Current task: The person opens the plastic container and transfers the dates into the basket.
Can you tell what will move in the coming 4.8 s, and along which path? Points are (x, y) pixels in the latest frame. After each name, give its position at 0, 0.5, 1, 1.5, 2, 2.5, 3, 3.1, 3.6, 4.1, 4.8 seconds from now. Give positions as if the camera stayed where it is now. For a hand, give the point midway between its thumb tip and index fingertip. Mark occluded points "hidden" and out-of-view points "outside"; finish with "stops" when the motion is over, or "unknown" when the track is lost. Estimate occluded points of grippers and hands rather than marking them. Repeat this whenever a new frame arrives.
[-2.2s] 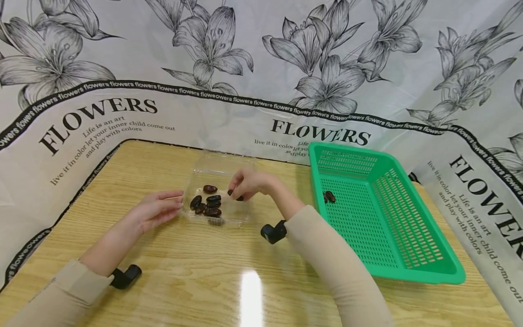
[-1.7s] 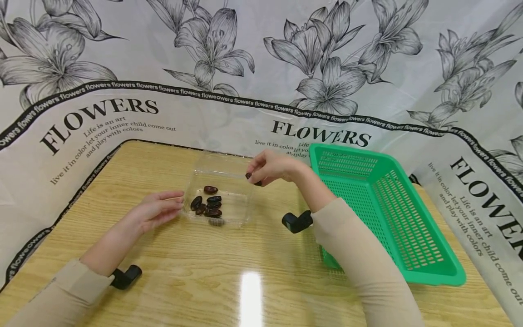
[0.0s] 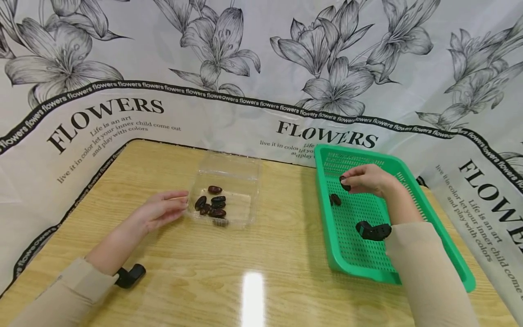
dark brown date: (346, 183) (347, 194) (346, 199) stops
right hand: (348, 180) (351, 190) (349, 197) (349, 198) (352, 194) (346, 171) (312, 162) (303, 162) (257, 175) (232, 191) (223, 197)

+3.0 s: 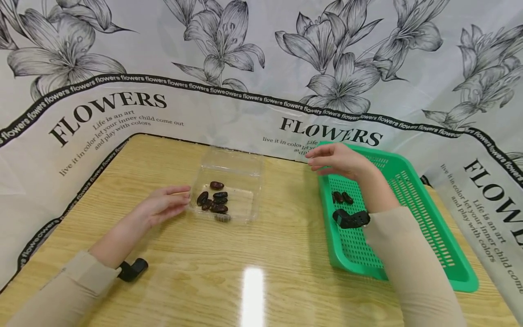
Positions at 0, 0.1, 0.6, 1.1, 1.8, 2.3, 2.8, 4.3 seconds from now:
dark brown date: (220, 194) (220, 194) (220, 194) (220, 194) (219, 196) (219, 195) (221, 195) (230, 181)
right hand: (316, 160) (306, 160) (259, 172) (235, 188) (225, 193) (225, 195) (228, 196) (234, 179)

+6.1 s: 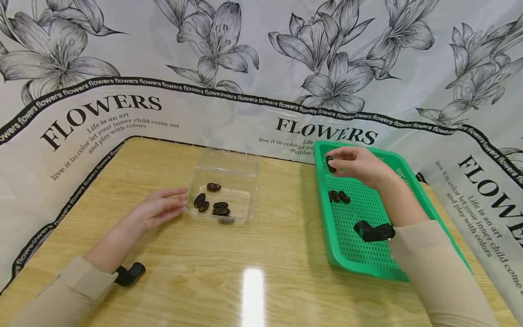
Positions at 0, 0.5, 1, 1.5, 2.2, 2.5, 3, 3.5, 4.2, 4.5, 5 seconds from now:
dark brown date: (331, 164) (347, 174) (352, 182) (355, 192) (355, 196) (353, 198) stops
right hand: (336, 159) (351, 168) (356, 177) (358, 188) (357, 193) (357, 194) (351, 173) (309, 156) (249, 178) (236, 189) (229, 198)

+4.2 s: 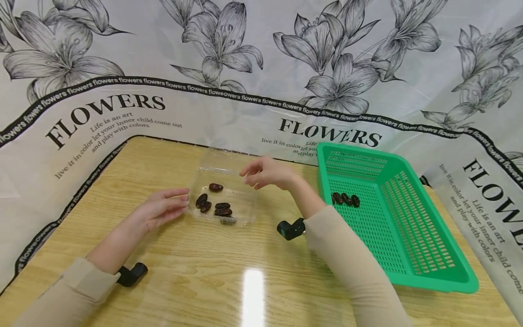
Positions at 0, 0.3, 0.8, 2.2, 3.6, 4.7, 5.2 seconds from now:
dark brown date: (222, 206) (222, 206) (222, 206) (220, 205) (239, 179) (282, 163) (316, 163)
right hand: (252, 178) (239, 190) (232, 199) (227, 204) (246, 177) (290, 161) (325, 160)

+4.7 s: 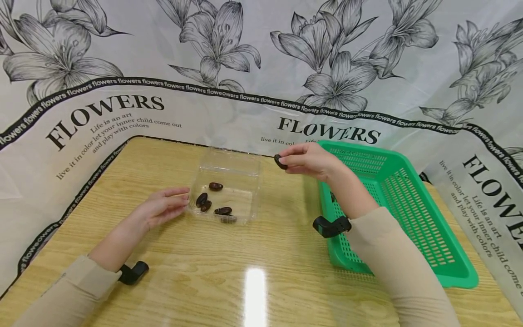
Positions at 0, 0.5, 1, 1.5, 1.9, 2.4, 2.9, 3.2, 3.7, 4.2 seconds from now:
dark brown date: (280, 162) (314, 161) (344, 169) (358, 178) (362, 182) (365, 187) (365, 194) (366, 198) stops
right hand: (288, 159) (323, 158) (352, 165) (366, 175) (368, 180) (370, 184) (370, 191) (369, 195) (368, 196) (367, 182)

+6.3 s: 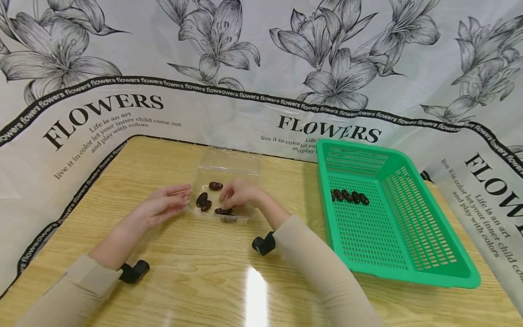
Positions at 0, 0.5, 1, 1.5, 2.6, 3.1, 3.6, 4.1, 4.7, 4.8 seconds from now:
dark brown date: (224, 211) (222, 212) (222, 212) (218, 202) (233, 181) (256, 172) (284, 166) (310, 164) (338, 168) (341, 170)
right hand: (231, 204) (224, 209) (225, 210) (225, 201) (240, 178) (264, 169) (291, 161) (313, 158) (344, 162) (347, 164)

